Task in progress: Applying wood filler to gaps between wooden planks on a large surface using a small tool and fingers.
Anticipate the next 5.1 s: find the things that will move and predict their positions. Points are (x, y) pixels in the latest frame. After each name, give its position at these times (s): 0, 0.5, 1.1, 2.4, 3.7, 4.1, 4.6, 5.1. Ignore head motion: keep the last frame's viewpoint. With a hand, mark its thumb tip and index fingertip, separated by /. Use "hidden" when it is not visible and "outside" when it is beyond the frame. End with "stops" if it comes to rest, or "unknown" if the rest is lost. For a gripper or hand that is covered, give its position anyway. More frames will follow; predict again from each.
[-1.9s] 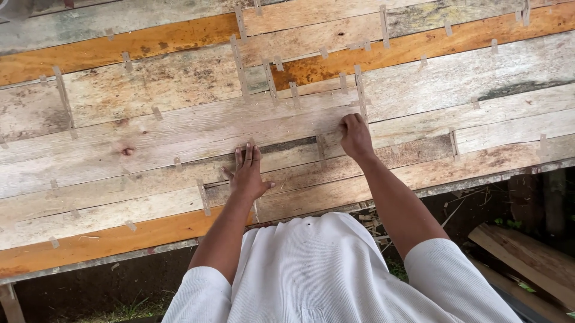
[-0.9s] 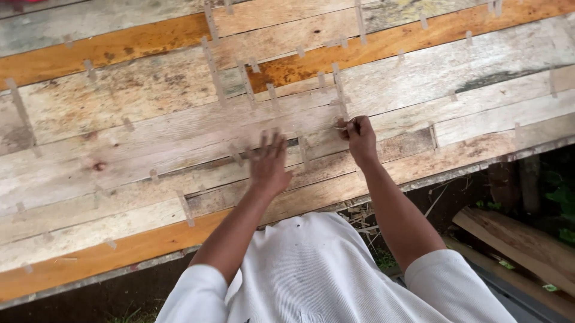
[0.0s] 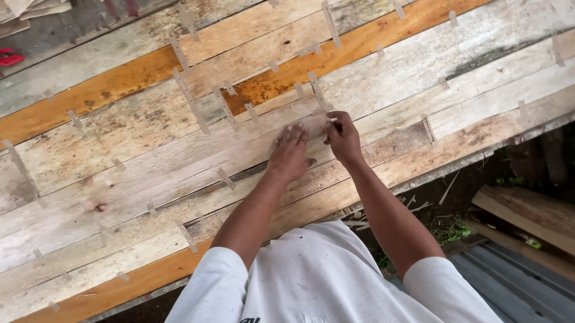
left hand: (315, 161)/(307, 129) (286, 153)/(262, 124) (286, 151)/(262, 123) (269, 196)/(253, 165) (382, 177)/(365, 137) (375, 165)/(361, 135) (455, 94)/(422, 63) (441, 87)/(404, 57)
right hand: (328, 123)/(329, 116) (292, 109)/(300, 108) (314, 122)/(319, 117) (387, 205)/(412, 200) (448, 121)/(456, 122) (522, 165)/(564, 162) (499, 37)/outside outside

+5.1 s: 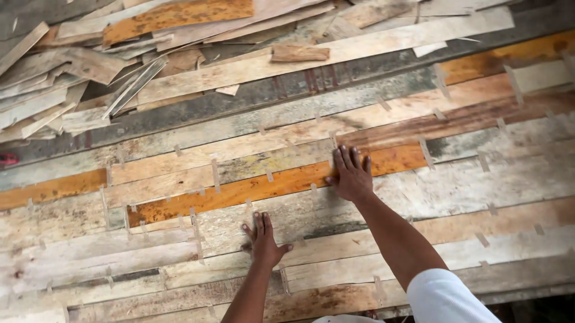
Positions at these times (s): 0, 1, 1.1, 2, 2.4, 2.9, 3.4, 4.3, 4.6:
left hand: (292, 245)/(263, 213) (300, 228)/(270, 200) (300, 213)/(274, 184) (295, 184)/(278, 161) (301, 186)/(277, 164) (328, 209)/(308, 176) (307, 242)/(286, 204) (296, 288)/(273, 252) (286, 293)/(267, 261)
right hand: (325, 176)/(337, 149) (323, 165)/(335, 139) (328, 152)/(340, 129) (333, 131)/(344, 111) (351, 133)/(361, 108) (393, 146)/(413, 130) (387, 201)/(406, 176) (359, 268)/(373, 236) (353, 276)/(360, 244)

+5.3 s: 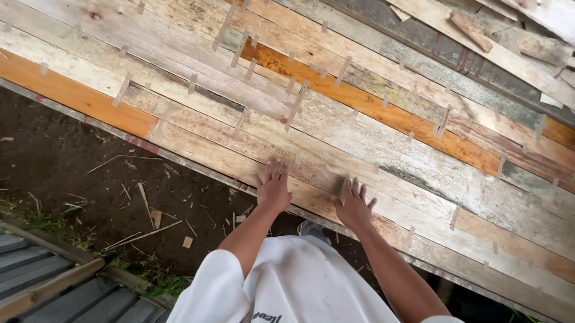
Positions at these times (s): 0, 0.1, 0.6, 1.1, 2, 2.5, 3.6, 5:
left hand: (291, 192)/(285, 164) (285, 190)/(276, 160) (275, 172)/(249, 138) (275, 170)/(249, 137) (273, 173)/(248, 138) (249, 168)/(239, 145) (60, 124)/(39, 136) outside
right hand: (332, 196)/(346, 180) (324, 188)/(338, 170) (293, 109)/(309, 88) (291, 108)/(307, 87) (282, 112)/(303, 92) (263, 113)/(286, 100) (134, 76)/(148, 90) outside

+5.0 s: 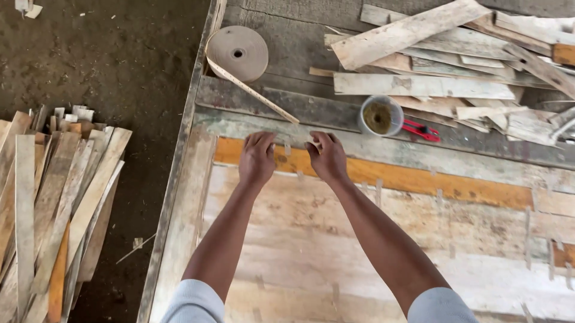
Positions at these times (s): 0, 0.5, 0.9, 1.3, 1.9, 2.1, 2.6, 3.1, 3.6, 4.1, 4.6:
short strip of brown paper tape: hidden hidden hidden hidden (366, 147) (386, 140) (382, 117) (382, 106) (383, 106) (381, 105) (402, 176)
left hand: (271, 145)/(275, 136) (276, 108)/(281, 106) (279, 111)/(279, 112) (280, 104)/(279, 109) (303, 112)/(311, 106) (302, 114)/(300, 114) (330, 123)/(336, 90) (374, 114)/(354, 92) (371, 108)/(351, 99) (374, 105)/(351, 96) (368, 108)/(348, 96)
right hand: (309, 145)/(312, 136) (283, 111)/(287, 113) (284, 110)/(283, 114) (289, 112)/(283, 113) (366, 149)/(363, 137) (387, 141)/(387, 134) (389, 115)/(389, 102) (377, 108)/(385, 96) (379, 109)/(392, 99) (380, 108)/(383, 104) (387, 105)/(391, 106)

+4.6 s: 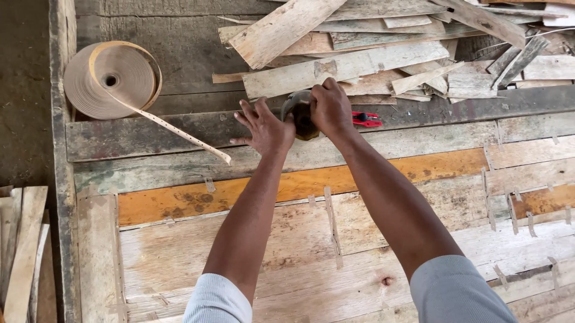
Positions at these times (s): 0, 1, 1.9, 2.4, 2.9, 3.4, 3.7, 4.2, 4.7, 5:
short strip of brown paper tape: (348, 182) outside outside outside outside outside outside outside (573, 215) (572, 216)
left hand: (293, 110)/(266, 100) outside outside outside outside outside outside outside (570, 207)/(567, 205) (569, 207)/(566, 205)
right hand: (314, 100)/(318, 101) outside outside outside outside outside outside outside outside/(570, 227) outside/(571, 227)

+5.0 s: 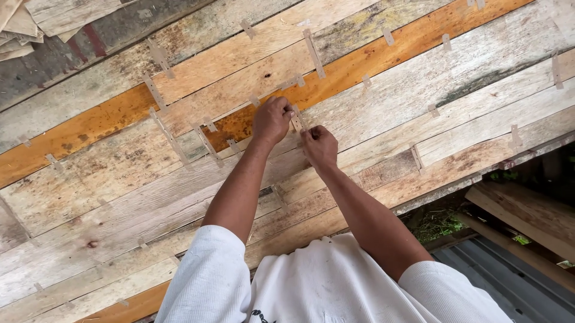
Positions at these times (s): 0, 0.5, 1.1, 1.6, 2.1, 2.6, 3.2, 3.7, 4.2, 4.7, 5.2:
left hand: (293, 114)/(290, 112) (293, 114)/(289, 113) (288, 109)/(285, 107) (297, 116)/(282, 100) (297, 113)/(285, 108) (291, 111)/(287, 109) (290, 109)/(287, 108) (293, 108)/(288, 106) (290, 124)/(286, 113) (298, 135)/(281, 106) (294, 134)/(277, 106)
right hand: (301, 131)/(305, 136) (296, 129)/(304, 133) (298, 127)/(304, 129) (295, 126)/(304, 131) (301, 128)/(308, 131) (299, 143)/(298, 121) (298, 152)/(299, 125) (299, 147)/(297, 124) (308, 133)/(301, 117) (299, 112)/(306, 103) (292, 120)/(302, 103)

